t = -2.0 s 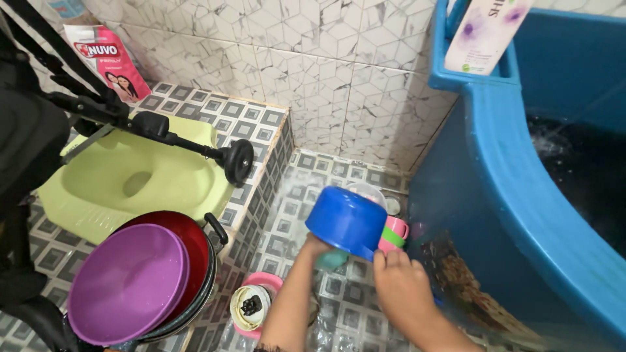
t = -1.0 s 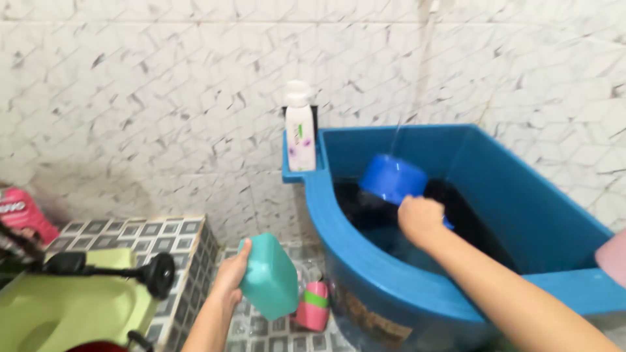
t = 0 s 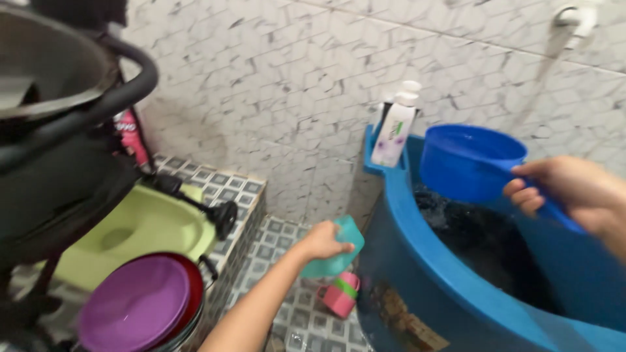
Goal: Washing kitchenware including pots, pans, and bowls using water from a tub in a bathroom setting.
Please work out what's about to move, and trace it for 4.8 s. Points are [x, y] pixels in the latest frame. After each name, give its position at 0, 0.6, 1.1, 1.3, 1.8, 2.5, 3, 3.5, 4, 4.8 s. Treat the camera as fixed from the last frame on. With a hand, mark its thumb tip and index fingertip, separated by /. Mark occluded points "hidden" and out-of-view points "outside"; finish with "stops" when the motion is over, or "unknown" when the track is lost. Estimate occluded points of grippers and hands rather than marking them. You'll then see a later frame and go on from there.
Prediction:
blue plastic water dipper: [471, 164] [324, 244] [326, 312] [327, 303] [320, 274] [326, 255] [318, 257] [307, 256] [299, 246] [312, 232]
teal rectangular container: [335, 249] [281, 271] [277, 264] [274, 262] [273, 267] [279, 283] [279, 263] [281, 272] [294, 286] [298, 280]
left hand: [351, 246]/[340, 239] [287, 303]/[287, 294] [283, 299]/[282, 300] [284, 294]/[282, 295] [287, 303]/[284, 298] [271, 266]/[279, 272] [283, 296]/[281, 294] [286, 303]/[286, 298] [302, 290]/[295, 277] [285, 262]/[293, 264]
right hand: [517, 170]/[520, 181] [359, 273]/[361, 291] [355, 338]/[362, 344] [351, 325]/[359, 338] [342, 299]/[349, 300] [347, 280]/[356, 282] [339, 281]/[351, 281] [328, 285]/[337, 274] [323, 287]/[331, 275] [340, 283]/[347, 278]

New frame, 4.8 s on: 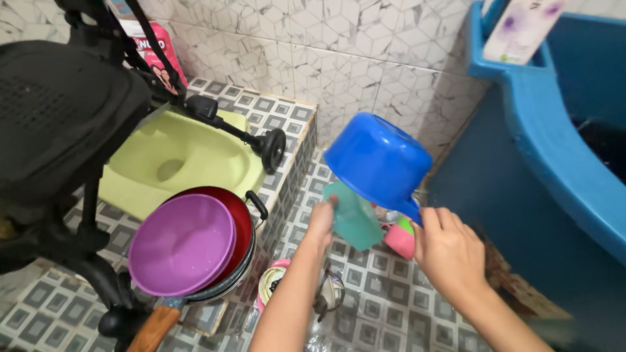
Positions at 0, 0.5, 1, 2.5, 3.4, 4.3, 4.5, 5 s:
blue plastic water dipper: [379, 161] [403, 157] [397, 100] [375, 138] [383, 243] [376, 228] [384, 217] [354, 210]
teal rectangular container: [353, 217] [362, 219] [315, 115] [274, 100] stops
metal cup with utensils: [330, 292] [330, 292] [330, 292] [330, 292] [330, 292] [335, 254] [341, 237] [339, 224]
left hand: [337, 195]/[345, 198] [350, 193]/[356, 194] [346, 148]/[345, 137] [348, 191]/[345, 179] [306, 306]/[301, 284] [341, 268]/[316, 246] [346, 251]/[322, 235] [331, 293]/[326, 293]
right hand: [414, 226]/[424, 221] [413, 216]/[423, 213] [383, 159]/[391, 155] [378, 191]/[385, 183] [400, 306]/[406, 291] [386, 290]/[392, 281] [391, 281]/[398, 274] [371, 276]/[375, 263]

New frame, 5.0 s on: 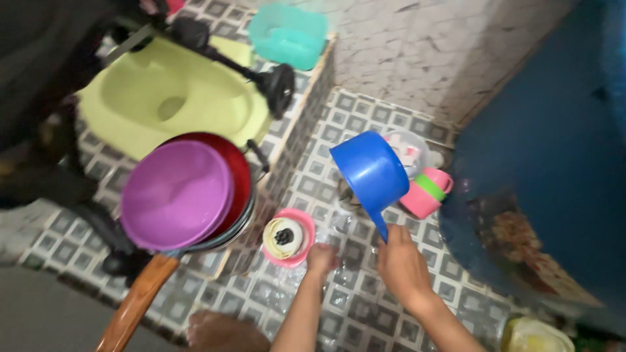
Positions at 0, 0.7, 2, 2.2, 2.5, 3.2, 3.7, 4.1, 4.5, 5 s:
blue plastic water dipper: [370, 171] [367, 150] [400, 129] [401, 124] [406, 124] [393, 135] [404, 141] [412, 132] [433, 141] [426, 125]
pink plastic bowl: [291, 238] [307, 217] [315, 165] stops
cream blender blade base: [284, 237] [298, 215] [316, 154] [311, 154] [309, 147] [317, 212] [319, 206] stops
small clear plastic container: hidden hidden hidden hidden hidden [315, 172] [315, 172] [319, 165] [321, 163] [330, 146]
left hand: [338, 249]/[333, 248] [301, 229]/[273, 221] [329, 177]/[312, 161] [323, 179]/[309, 165] [322, 172]/[306, 157] [331, 232]/[314, 215] [331, 229]/[313, 207] [331, 179]/[330, 177] [332, 172]/[332, 172] [334, 167]/[332, 163]
right hand: [381, 244]/[387, 231] [371, 224]/[378, 214] [398, 200]/[408, 185] [399, 198]/[410, 187] [400, 202]/[412, 190] [391, 214]/[402, 200] [400, 209]/[409, 201] [404, 196]/[414, 186] [420, 200]/[431, 194] [413, 186]/[423, 179]

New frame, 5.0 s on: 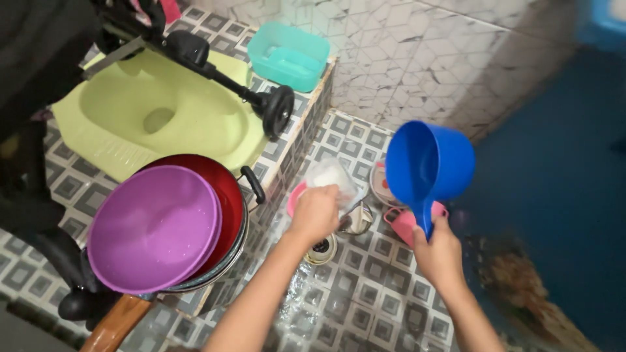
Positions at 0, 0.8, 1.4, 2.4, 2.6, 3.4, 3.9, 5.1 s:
blue plastic water dipper: [429, 165] [436, 192] [406, 162] [472, 9] outside outside outside [402, 166]
pink plastic bowl: [299, 199] [299, 199] [299, 199] [359, 129] [420, 120] [464, 139] [412, 143] [349, 170]
small clear plastic container: [331, 182] [378, 257] stops
left hand: [334, 204]/[332, 200] [377, 278]/[376, 275] [362, 209]/[359, 210] [342, 133]/[335, 129] [387, 118]/[388, 117] [421, 135]/[418, 135] [385, 131]/[375, 119] [345, 156]/[350, 143]
right hand: [416, 228]/[426, 220] [440, 255]/[446, 245] [409, 226]/[419, 218] [488, 182]/[505, 157] outside outside outside [431, 198]/[437, 215]

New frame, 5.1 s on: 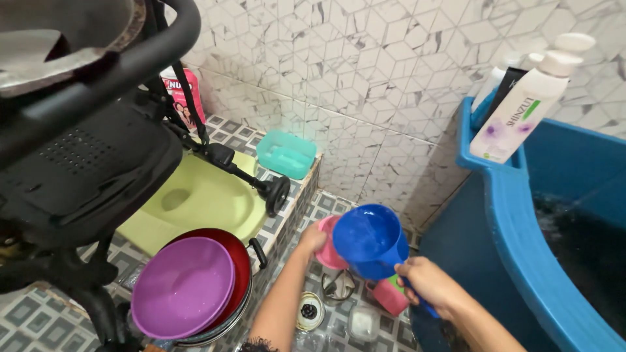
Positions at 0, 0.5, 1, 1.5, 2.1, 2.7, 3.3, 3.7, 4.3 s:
blue plastic water dipper: [371, 241] [374, 230] [379, 230] [380, 214] [380, 208] [403, 226] [386, 215] [326, 196] [254, 213]
pink plastic bowl: [331, 242] [332, 219] [327, 228] [331, 244] [340, 248] [334, 211] [336, 250] [238, 216] [196, 274]
left hand: [328, 230]/[333, 219] [329, 229]/[337, 217] [332, 241]/[337, 229] [333, 234]/[335, 224] [336, 227]/[340, 220] [347, 216]/[358, 205] [324, 237]/[338, 217] [207, 210]/[194, 203] [156, 259]/[148, 250]
right hand: [395, 267]/[400, 282] [399, 257]/[402, 272] [399, 258]/[403, 277] [395, 245]/[401, 258] [394, 243]/[403, 248] [410, 262]/[416, 267] [390, 252]/[389, 264] [335, 236]/[333, 247] [273, 254]/[272, 265]

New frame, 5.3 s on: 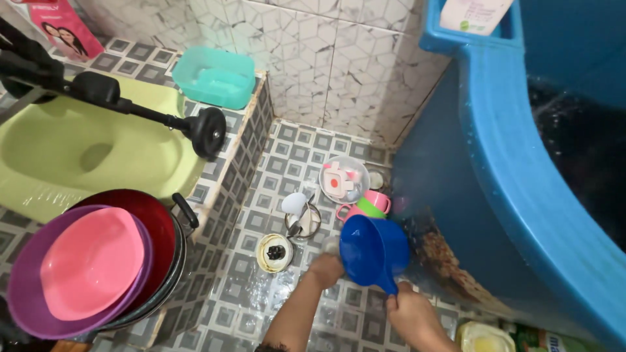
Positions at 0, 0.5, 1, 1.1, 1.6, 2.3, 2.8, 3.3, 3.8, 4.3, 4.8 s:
blue plastic water dipper: [374, 251] [377, 237] [375, 237] [372, 238] [359, 218] [375, 117] [222, 92] [282, 54] [616, 116] [510, 167] [579, 107]
small clear plastic container: hidden hidden [333, 253] [334, 254] [335, 254] [334, 189] [120, 202] hidden hidden hidden hidden
small clear container with white base: hidden hidden hidden hidden hidden [331, 267] [331, 267] [331, 267] [321, 253] [338, 226] [333, 195]
left hand: [333, 274]/[333, 275] [343, 255]/[347, 252] [338, 261]/[342, 260] [333, 264]/[337, 266] [356, 238]/[359, 213] [320, 182]/[327, 180] [123, 199]/[123, 197] [263, 188]/[255, 177] [334, 259]/[332, 255] [331, 241]/[333, 236] [326, 212]/[330, 209]
right hand: [391, 296]/[399, 291] [399, 291]/[410, 286] [406, 297]/[416, 292] [404, 300]/[412, 296] [411, 294]/[407, 280] [384, 216]/[395, 206] [240, 168]/[240, 174] [328, 139]/[326, 163] outside [530, 203]/[534, 199] outside

